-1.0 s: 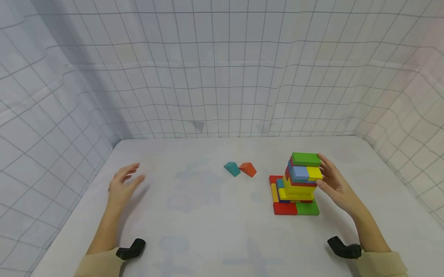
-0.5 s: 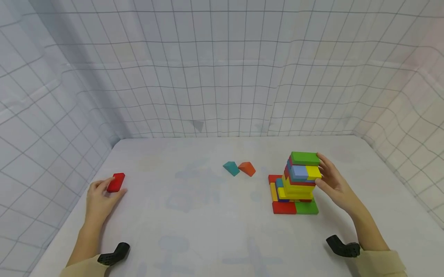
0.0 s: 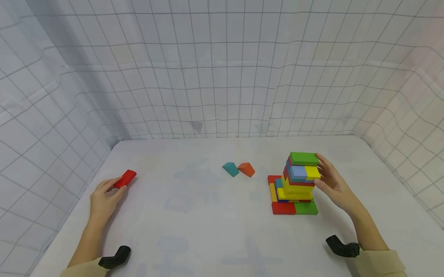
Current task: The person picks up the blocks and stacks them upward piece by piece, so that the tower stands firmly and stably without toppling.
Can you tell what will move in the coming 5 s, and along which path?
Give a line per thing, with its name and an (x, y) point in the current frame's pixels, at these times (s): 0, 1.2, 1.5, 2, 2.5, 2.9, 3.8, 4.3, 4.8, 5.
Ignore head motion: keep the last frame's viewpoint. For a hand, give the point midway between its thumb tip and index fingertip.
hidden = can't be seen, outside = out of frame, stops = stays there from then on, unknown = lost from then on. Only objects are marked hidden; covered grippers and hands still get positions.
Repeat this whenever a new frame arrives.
red flat rectangular block: (126, 179) (297, 170) (301, 170) (306, 169) stops
teal triangular block: (231, 168) (231, 168) (231, 168) (231, 168) (231, 168) (231, 168) (231, 168) (229, 169) (262, 145) (286, 144)
left hand: (117, 181) (283, 175) (289, 174) (294, 172) (296, 172) (297, 172) (229, 163) (223, 168) (256, 146) (279, 145)

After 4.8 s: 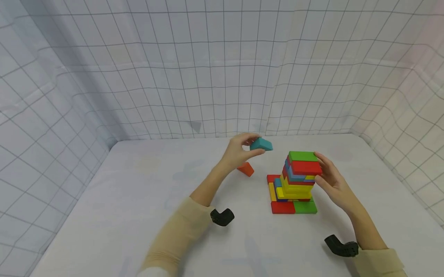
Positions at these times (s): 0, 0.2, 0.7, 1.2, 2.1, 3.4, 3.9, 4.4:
teal triangular block: (261, 145) (285, 143) (303, 152) stops
orange triangular block: (246, 169) (246, 169) (246, 169) (246, 169) (246, 169) (298, 166) (306, 164) hidden
left hand: (254, 145) (278, 144) (299, 152) (300, 152) (240, 169) (296, 167) (302, 165) unknown

